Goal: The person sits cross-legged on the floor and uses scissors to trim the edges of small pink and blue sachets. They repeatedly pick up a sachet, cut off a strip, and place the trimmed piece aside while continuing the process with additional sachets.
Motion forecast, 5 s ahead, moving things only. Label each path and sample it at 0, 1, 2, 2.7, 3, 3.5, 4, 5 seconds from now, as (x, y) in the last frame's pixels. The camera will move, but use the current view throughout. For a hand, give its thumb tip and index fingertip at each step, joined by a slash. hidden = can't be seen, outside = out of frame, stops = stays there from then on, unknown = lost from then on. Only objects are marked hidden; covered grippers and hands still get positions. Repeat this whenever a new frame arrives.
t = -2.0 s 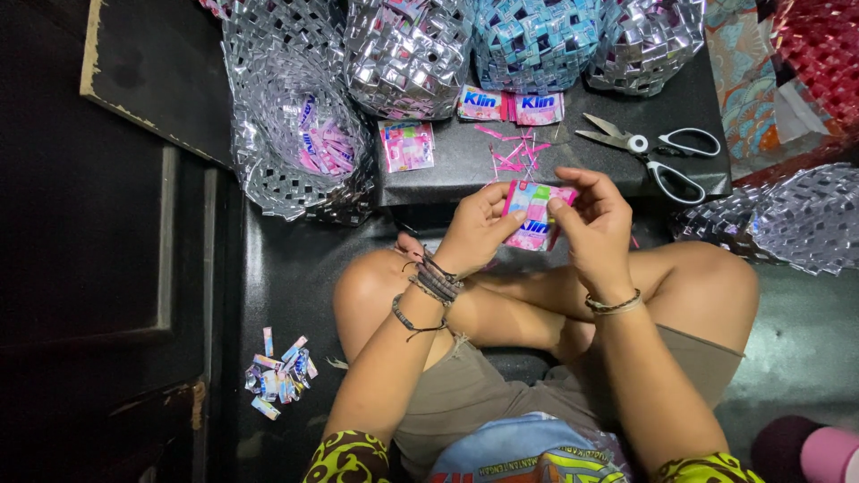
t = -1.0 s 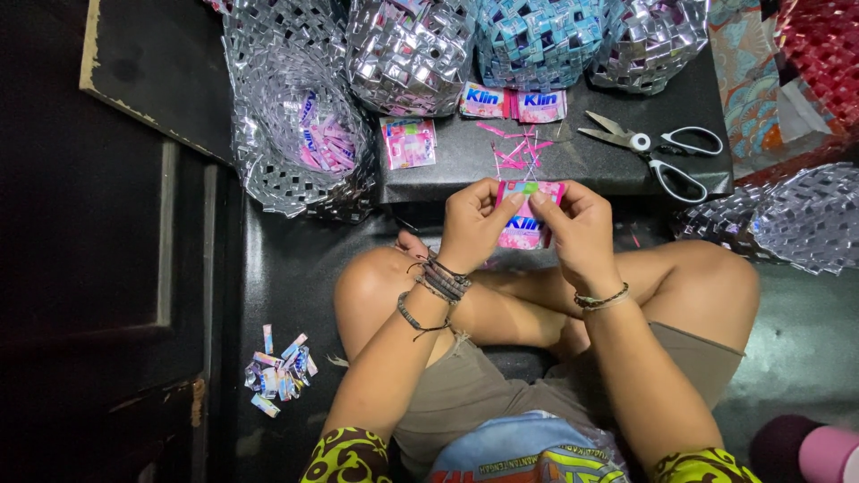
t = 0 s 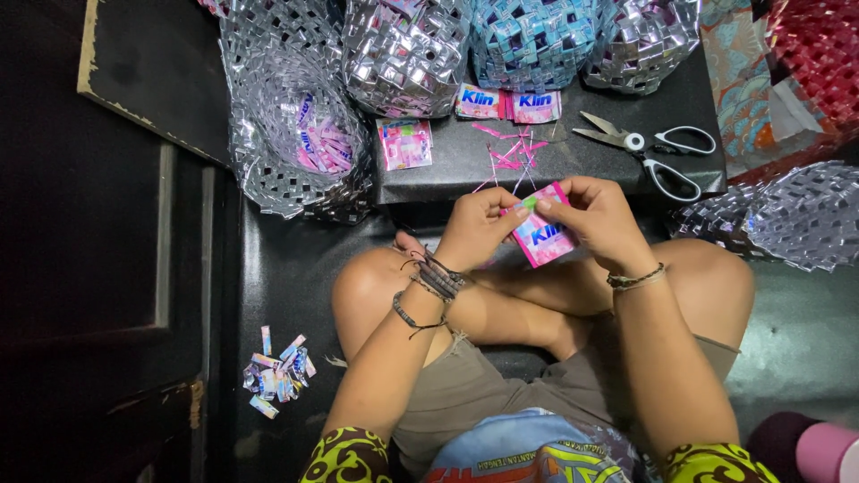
black and white scissors: (644, 146) (639, 144) (535, 244) (504, 232) (506, 233) (522, 228) (523, 231) (549, 226)
pink Klin sachet: (544, 228) (520, 192) (474, 157) (476, 155) (479, 156) (506, 157) (503, 162) (535, 155)
small pink, green and blue sachet piece: (534, 208) (502, 186) (455, 156) (456, 154) (458, 154) (482, 177) (483, 179) (473, 147)
left hand: (524, 210)/(526, 208) (496, 186)/(487, 203) (449, 167)/(451, 178) (454, 166)/(454, 178) (449, 166)/(454, 176) (501, 191)/(487, 152) (472, 169)/(477, 169) (478, 171)/(472, 157)
right hand: (533, 206)/(543, 208) (654, 168)/(646, 140) (526, 277)/(534, 240) (500, 257)/(501, 226) (501, 258)/(503, 229) (520, 259)/(517, 234) (520, 260)/(516, 237) (543, 252)/(540, 231)

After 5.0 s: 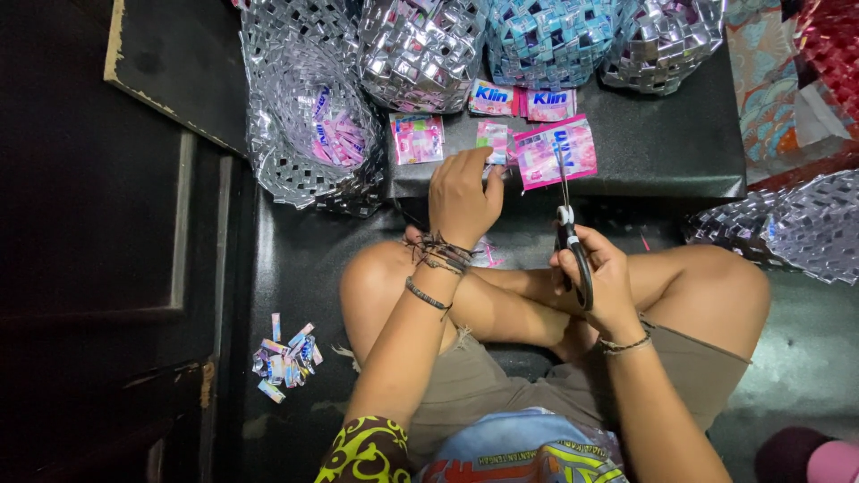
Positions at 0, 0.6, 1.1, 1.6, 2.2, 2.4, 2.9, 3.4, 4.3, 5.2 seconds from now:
black and white scissors: (568, 225) (553, 229) (541, 237) (540, 238) (542, 235) (542, 232) (546, 230) (538, 237) (539, 229) (662, 154)
pink Klin sachet: (556, 153) (537, 156) (520, 164) (518, 165) (524, 170) (527, 173) (531, 174) (522, 181) (519, 181) (483, 164)
small pink, green and blue sachet piece: (493, 142) (472, 146) stops
left hand: (497, 167)/(492, 153) (487, 159)/(492, 144) (491, 162)/(490, 170) (492, 162)/(491, 174) (498, 167)/(496, 180) (502, 170)/(499, 183) (505, 170)/(502, 184) (497, 165)/(500, 178) (501, 166)/(504, 179) (459, 153)/(470, 166)
right hand: (560, 252)/(558, 230) (544, 258)/(547, 233) (533, 265)/(541, 236) (534, 264)/(540, 235) (535, 261)/(541, 234) (536, 257)/(541, 229) (538, 253)/(542, 226) (530, 265)/(538, 233) (532, 254)/(537, 227) (655, 190)/(688, 165)

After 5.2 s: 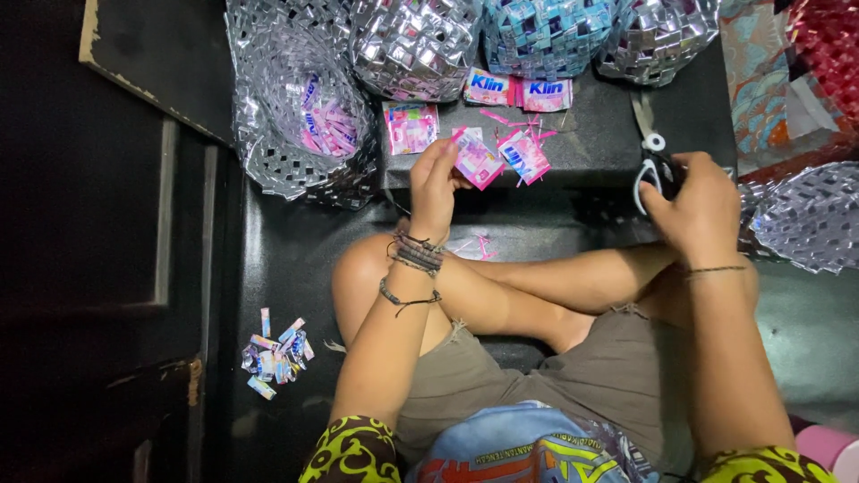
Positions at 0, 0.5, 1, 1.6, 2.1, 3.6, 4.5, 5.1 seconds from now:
black and white scissors: (654, 150) (640, 139) (639, 144) (639, 144) (639, 144) (575, 225) (576, 221) (644, 171)
pink Klin sachet: (476, 158) (481, 158) (507, 173) (516, 164) (502, 180) (511, 193) (513, 193) (509, 184)
left hand: (452, 146)/(463, 160) (478, 152)/(480, 154) (509, 171)/(491, 203) (501, 168)/(491, 179) (512, 169)/(511, 187) (526, 202)/(515, 212) (528, 201)/(519, 211) (523, 191)/(512, 200)
right hand: (647, 186)/(678, 161) (626, 163)/(652, 129) (522, 181)/(533, 170) (521, 181)/(517, 192) (547, 207)/(538, 192) (580, 263)/(577, 225) (581, 256)/(579, 222) (653, 210)/(673, 173)

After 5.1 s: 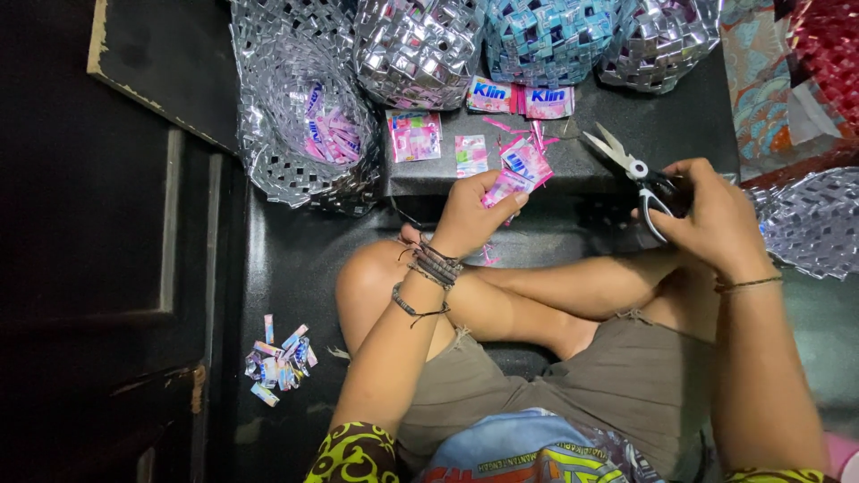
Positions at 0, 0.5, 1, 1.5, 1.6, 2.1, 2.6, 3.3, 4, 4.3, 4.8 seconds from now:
black and white scissors: (642, 174) (570, 222) (572, 225) (572, 227) (572, 226) (571, 226) (637, 175) (636, 146) stops
pink Klin sachet: (507, 189) (509, 203) (509, 204) (509, 205) (509, 204) (510, 202) (507, 198) (486, 175) (517, 174) (523, 177) (494, 186)
left hand: (522, 196)/(511, 205) (527, 203)/(496, 217) (527, 204)/(505, 217) (528, 205)/(510, 220) (527, 205)/(509, 218) (526, 204)/(517, 214) (521, 198)/(497, 212) (484, 171)/(496, 172) (512, 199)/(528, 170) (516, 203)/(519, 211) (509, 175)/(499, 205)
right hand: (652, 214)/(671, 176) (578, 257)/(577, 225) (578, 255)/(580, 227) (580, 257)/(580, 227) (578, 257)/(578, 226) (577, 255)/(579, 229) (632, 209)/(660, 175) (653, 184)/(662, 140) (539, 186)/(537, 168) (548, 195)/(526, 169) (568, 211)/(553, 181)

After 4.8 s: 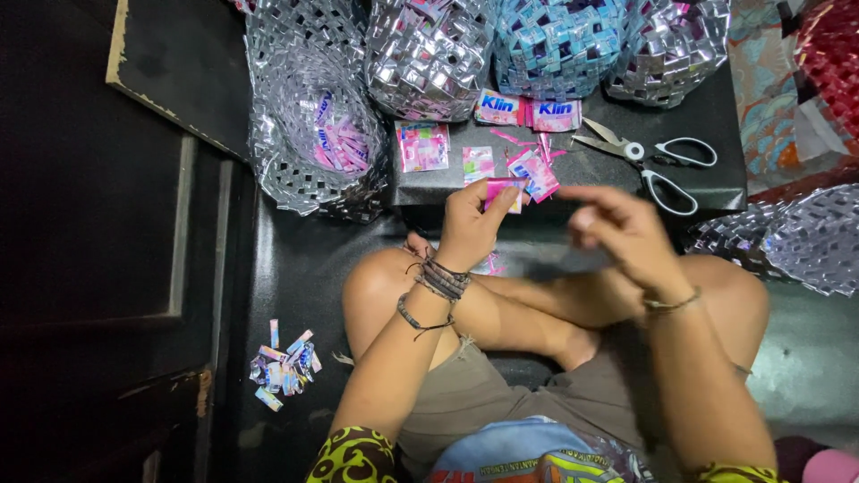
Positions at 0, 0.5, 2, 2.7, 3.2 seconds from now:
black and white scissors: (643, 156) (638, 152) (585, 224) (587, 226) (599, 223)
pink Klin sachet: (506, 193) (509, 200) (519, 208) stops
left hand: (522, 183)/(510, 212) (517, 193)/(522, 212) (533, 209)/(533, 215) (534, 211)/(526, 224) (531, 206)/(529, 215)
right hand: (579, 219)/(564, 189) (650, 190)/(659, 145) (593, 261)/(584, 222) (594, 260)/(585, 225) (603, 255)/(595, 221)

